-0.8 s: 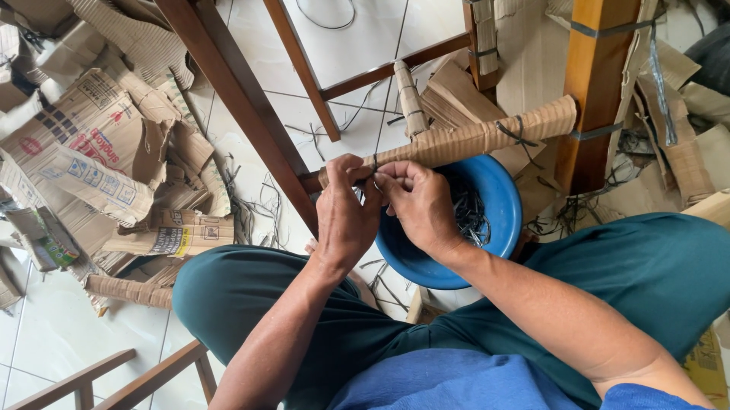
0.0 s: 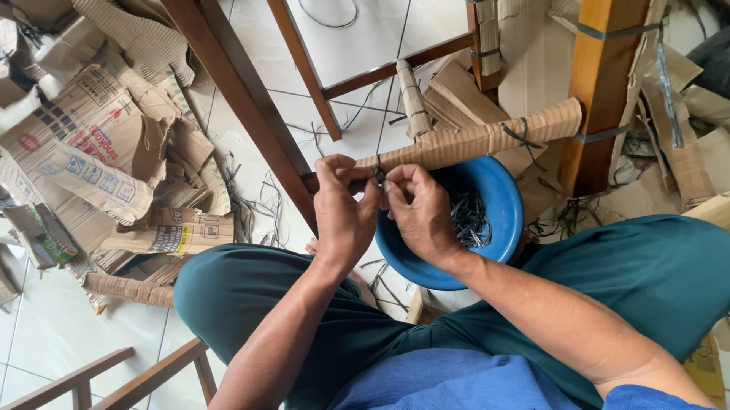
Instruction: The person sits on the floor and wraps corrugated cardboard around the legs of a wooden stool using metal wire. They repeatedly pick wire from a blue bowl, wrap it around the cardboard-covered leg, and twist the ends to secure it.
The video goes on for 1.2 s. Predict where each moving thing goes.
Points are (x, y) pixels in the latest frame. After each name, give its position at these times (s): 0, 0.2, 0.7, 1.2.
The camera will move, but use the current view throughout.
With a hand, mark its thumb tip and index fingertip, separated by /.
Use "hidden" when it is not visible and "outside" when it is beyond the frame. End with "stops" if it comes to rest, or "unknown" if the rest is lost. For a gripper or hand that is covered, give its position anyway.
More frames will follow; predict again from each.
left hand: (373, 183)/(352, 161) (374, 182)/(354, 162) (375, 187)/(368, 174) (380, 194)/(372, 185)
right hand: (384, 183)/(382, 180) (380, 178)/(384, 177) (383, 171)/(389, 173) (385, 164)/(391, 167)

